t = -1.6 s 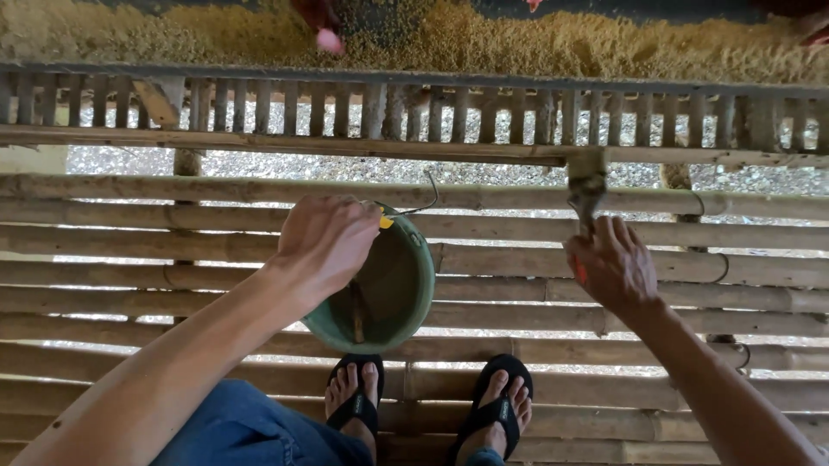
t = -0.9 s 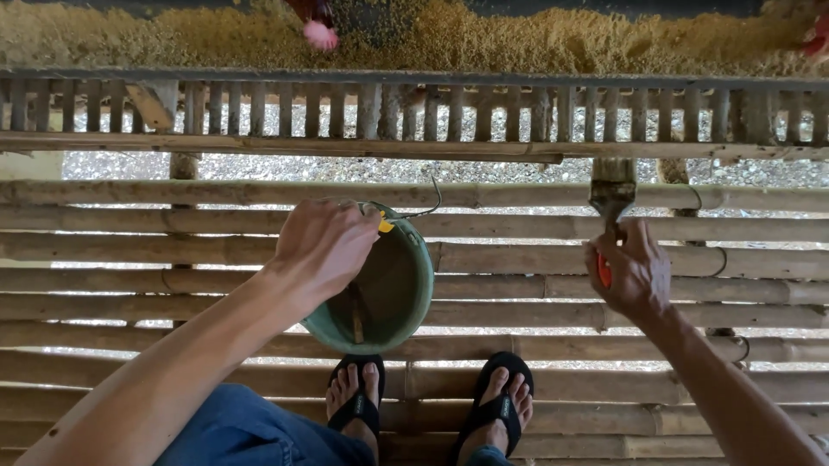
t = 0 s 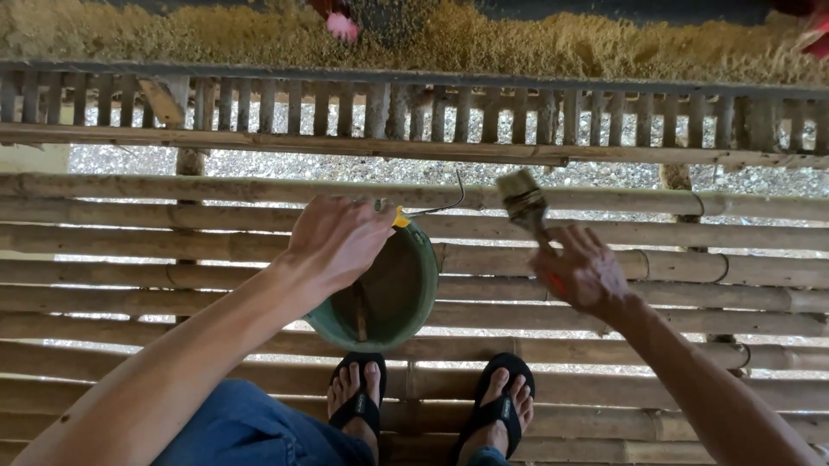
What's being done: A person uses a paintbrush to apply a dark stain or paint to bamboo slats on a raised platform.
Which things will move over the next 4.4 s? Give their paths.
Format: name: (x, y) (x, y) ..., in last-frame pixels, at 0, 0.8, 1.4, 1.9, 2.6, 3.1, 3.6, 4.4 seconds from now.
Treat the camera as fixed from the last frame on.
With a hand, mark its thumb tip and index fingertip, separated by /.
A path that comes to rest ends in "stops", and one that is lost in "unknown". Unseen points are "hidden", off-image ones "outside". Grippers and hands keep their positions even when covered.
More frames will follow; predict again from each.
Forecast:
paintbrush with orange handle: (535, 223) (582, 209) (547, 208) (584, 210) (593, 201) (576, 198) (506, 247) (460, 235)
yellow-handled metal hook tool: (408, 217) (443, 218) (426, 215) (427, 213) (427, 211) (428, 211) (363, 207) (313, 275)
left hand: (368, 225)/(380, 214) (417, 229)/(418, 213) (404, 235)/(398, 225) (403, 232)/(396, 224) (400, 232)/(397, 222) (401, 231)/(398, 222) (340, 237)/(331, 239) (295, 296)/(291, 304)
right hand: (544, 265)/(548, 259) (567, 247)/(573, 246) (536, 260)/(542, 254) (563, 254)/(564, 248) (573, 252)/(578, 243) (568, 248)/(573, 241) (517, 283)/(506, 275) (469, 248)/(467, 257)

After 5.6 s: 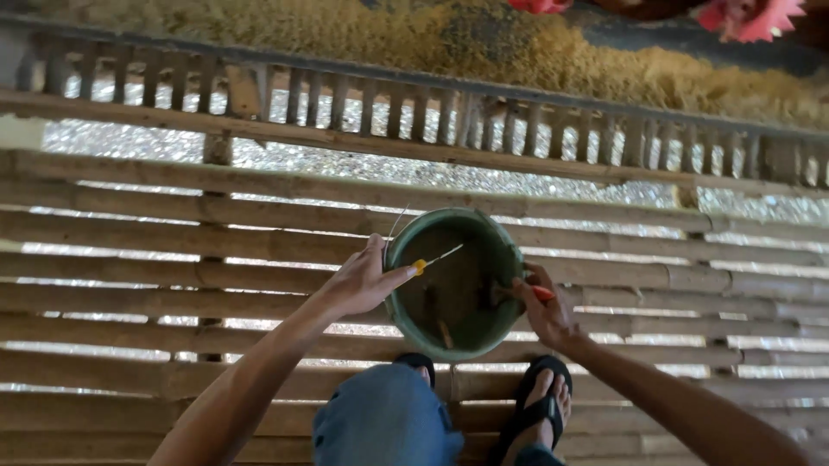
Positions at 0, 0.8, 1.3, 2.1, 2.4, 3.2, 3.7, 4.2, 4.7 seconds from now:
paintbrush with orange handle: (514, 293) (624, 277) (629, 284) (651, 253) (669, 260) (662, 289) (673, 274) (732, 274) (672, 228)
yellow-handled metal hook tool: (425, 264) (546, 261) (555, 303) (556, 325) (581, 303) (569, 302) (589, 289) (679, 285) (636, 238)
green plastic bucket: (455, 285) (570, 273) (575, 295) (600, 292) (599, 293) (593, 297) stops
left hand: (418, 269)/(388, 260) (541, 264)/(502, 259) (558, 298)/(529, 301) (554, 340)/(544, 362) (579, 322)/(557, 333) (547, 315)/(540, 319) (578, 303)/(559, 312) (663, 300)/(647, 315) (627, 250)/(607, 247)
right hand: (517, 277)/(516, 268) (621, 266)/(624, 241) (630, 280)/(622, 241) (648, 263)/(635, 245) (668, 269)/(650, 262) (669, 292)/(657, 304) (689, 277)/(682, 285) (750, 298)/(740, 297) (676, 257)/(676, 256)

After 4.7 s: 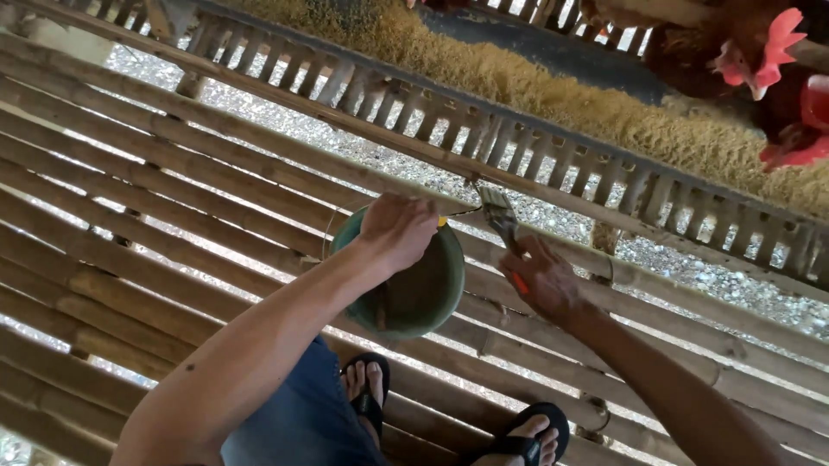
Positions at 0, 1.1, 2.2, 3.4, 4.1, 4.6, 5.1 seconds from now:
paintbrush with orange handle: (506, 233) (501, 226) (598, 253) (585, 249) (497, 215) (498, 218) (492, 235)
left hand: (425, 226)/(419, 224) (410, 208)/(405, 224) (442, 225)/(430, 242) (425, 221)/(422, 238) (414, 212)/(411, 232) (412, 214)/(410, 229) (414, 207)/(410, 226)
right hand: (504, 263)/(506, 262) (502, 257)/(503, 265) (580, 287)/(581, 287) (560, 281)/(566, 284) (486, 254)/(497, 257) (486, 255)/(497, 258) (492, 263)/(496, 269)

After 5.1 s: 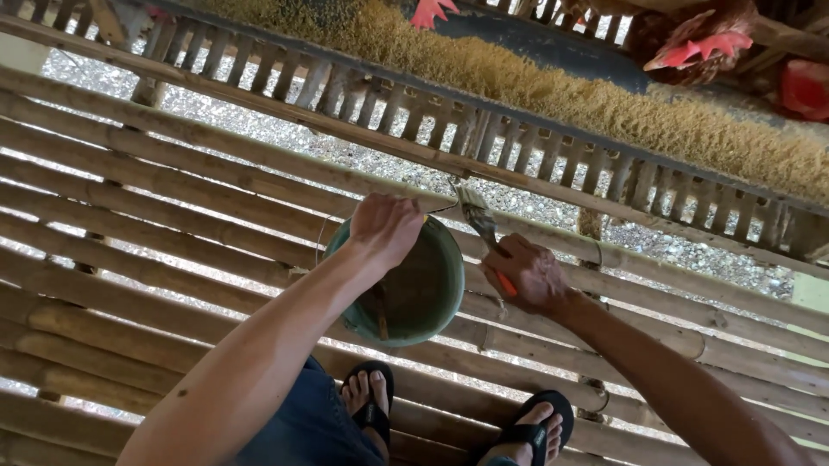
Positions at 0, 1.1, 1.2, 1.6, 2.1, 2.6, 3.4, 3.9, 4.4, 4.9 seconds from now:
paintbrush with orange handle: (486, 233) (605, 241) (638, 253) (559, 234) (643, 257) (615, 238) (509, 241) (585, 239) (589, 258) (619, 262)
yellow-handled metal hook tool: (429, 215) (455, 233) (463, 236) (458, 240) (467, 241) (452, 237) (442, 234) (450, 235) (467, 237) (493, 230)
left hand: (406, 212)/(403, 231) (425, 236)/(424, 240) (434, 241)/(434, 241) (432, 249)/(428, 244) (446, 251)/(438, 241) (427, 243)/(424, 236) (416, 238)/(411, 237) (426, 242)/(418, 245) (444, 247)/(437, 235) (467, 239)/(467, 224)
right hand: (488, 261)/(492, 266) (605, 264)/(600, 263) (629, 278)/(623, 279) (542, 260)/(542, 256) (634, 281)/(629, 280) (592, 260)/(591, 256) (504, 272)/(502, 268) (580, 267)/(574, 259) (582, 292)/(579, 290) (616, 291)/(609, 292)

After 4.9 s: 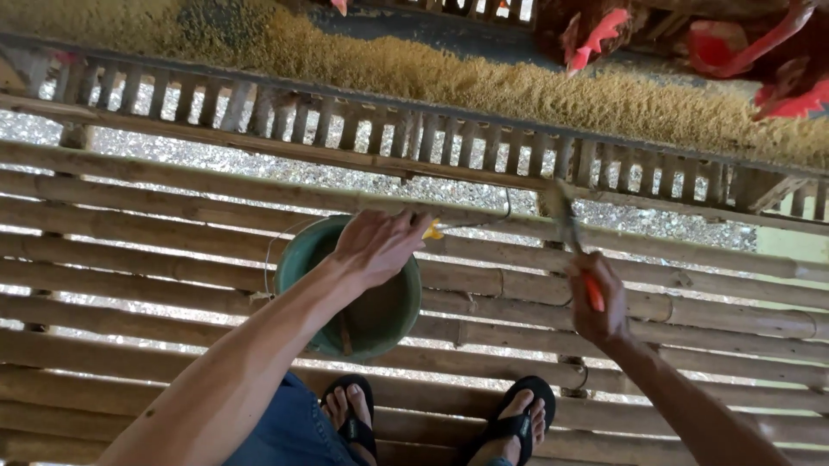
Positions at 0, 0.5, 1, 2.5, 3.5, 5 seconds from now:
paintbrush with orange handle: (574, 241) (592, 241) (605, 239) (547, 233) (458, 234) (425, 281)
yellow-handled metal hook tool: (440, 229) (442, 222) (446, 224) (415, 234) (336, 235) (347, 284)
left hand: (415, 241)/(414, 226) (418, 237)/(415, 223) (424, 234)/(418, 225) (383, 245)/(391, 223) (316, 263)/(305, 251) (321, 287)/(317, 296)
right hand: (575, 269)/(569, 271) (595, 269)/(592, 274) (604, 271)/(600, 270) (538, 266)/(547, 273) (463, 260)/(468, 264) (464, 304)/(453, 280)

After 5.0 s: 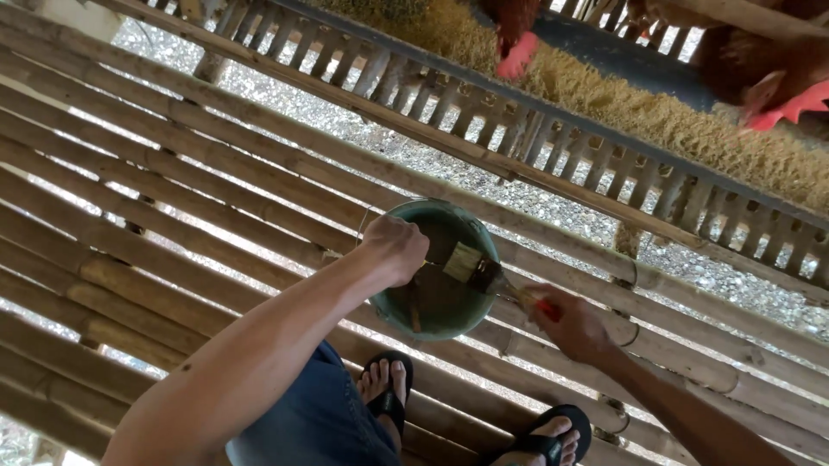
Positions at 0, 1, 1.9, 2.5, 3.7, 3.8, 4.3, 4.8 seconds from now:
paintbrush with orange handle: (499, 281) (493, 264) (472, 284) (552, 258) (552, 231) (541, 222) (589, 250) (644, 261)
yellow-handled metal hook tool: (426, 263) (429, 258) (436, 254) (433, 248) (486, 249) (487, 249) (498, 250) (511, 254)
left hand: (403, 259)/(396, 266) (401, 261)/(396, 263) (403, 250)/(398, 264) (393, 259)/(392, 267) (456, 248)/(452, 254) (454, 248)/(453, 257) (464, 248)/(467, 252) (473, 252)/(476, 260)
right hand: (533, 313)/(526, 288) (519, 304)/(515, 286) (515, 310)/(484, 286) (561, 287)/(565, 280) (566, 262)/(572, 249) (555, 249)/(561, 239) (593, 277)/(594, 269) (637, 275)/(634, 278)

